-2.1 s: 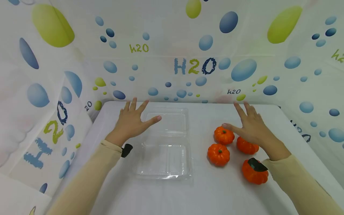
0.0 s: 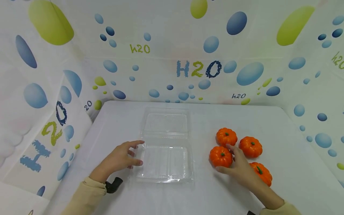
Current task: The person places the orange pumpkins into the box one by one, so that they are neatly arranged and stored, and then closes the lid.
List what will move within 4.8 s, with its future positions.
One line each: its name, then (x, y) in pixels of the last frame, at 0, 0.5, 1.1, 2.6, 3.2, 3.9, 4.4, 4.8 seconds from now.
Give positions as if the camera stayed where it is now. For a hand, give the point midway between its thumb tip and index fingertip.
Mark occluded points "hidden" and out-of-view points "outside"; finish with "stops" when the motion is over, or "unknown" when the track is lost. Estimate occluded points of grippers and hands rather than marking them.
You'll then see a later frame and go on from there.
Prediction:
small orange pumpkin: (221, 157) (220, 157) (214, 156) (161, 140) (158, 149) (154, 150) stops
right hand: (216, 155) (215, 157) (211, 153) (164, 137) (159, 145) (157, 150) stops

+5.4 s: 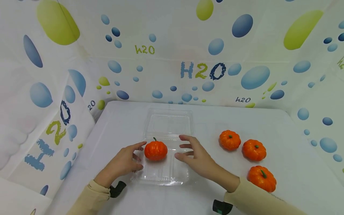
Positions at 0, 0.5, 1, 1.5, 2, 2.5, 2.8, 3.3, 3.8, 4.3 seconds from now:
small orange pumpkin: (262, 179) (262, 179) (262, 179) (262, 179) (262, 179) (256, 179) (244, 177) (223, 169) (203, 158) (189, 145)
right hand: (173, 145) (215, 159) (259, 161) (263, 166) (257, 176) (249, 178) (239, 174) (222, 167) (204, 155) (190, 142)

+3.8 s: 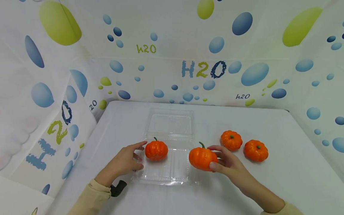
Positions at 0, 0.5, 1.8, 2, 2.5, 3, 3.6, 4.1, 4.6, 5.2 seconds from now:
small orange pumpkin: (203, 159) (188, 146) (179, 152) (180, 152) (181, 152) stops
right hand: (204, 155) (191, 142) (177, 149) (178, 147) (180, 146) (184, 144) (217, 138) (232, 131) (227, 138) (223, 144)

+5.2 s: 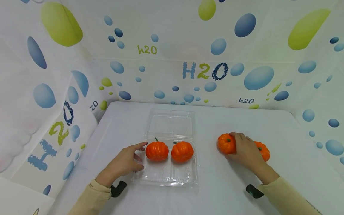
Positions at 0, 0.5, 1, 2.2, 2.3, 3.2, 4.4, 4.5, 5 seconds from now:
small orange pumpkin: (227, 144) (220, 146) (197, 158) (166, 160) (163, 164) (158, 170) stops
right hand: (225, 145) (218, 145) (197, 156) (169, 156) (166, 160) (159, 168) (165, 172) (169, 173) (205, 173)

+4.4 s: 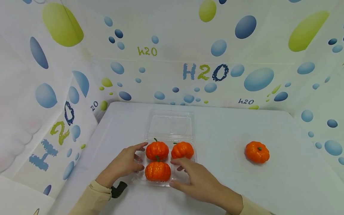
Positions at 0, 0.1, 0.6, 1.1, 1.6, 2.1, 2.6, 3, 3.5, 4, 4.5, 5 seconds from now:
small orange pumpkin: (257, 152) (257, 152) (257, 152) (257, 152) (257, 152) (257, 152) (258, 153) (252, 153) (237, 162) (222, 169) (212, 171) (212, 157)
right hand: (165, 172) (169, 173) (206, 173) (241, 159) (260, 145) (257, 149) (253, 154) (248, 155) (234, 160) (222, 167) (215, 167) (217, 154)

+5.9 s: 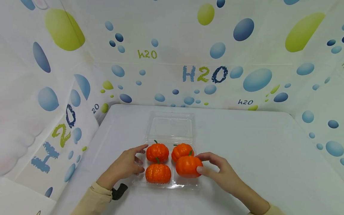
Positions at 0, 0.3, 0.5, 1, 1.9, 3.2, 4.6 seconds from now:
small orange pumpkin: (189, 167) (185, 170) (184, 172) (183, 174) stops
left hand: (143, 158) (143, 159) (142, 158) (142, 158) (137, 151) (131, 74) (130, 115)
right hand: (193, 162) (187, 166) (184, 168) (182, 171) (182, 170) (195, 94) unknown

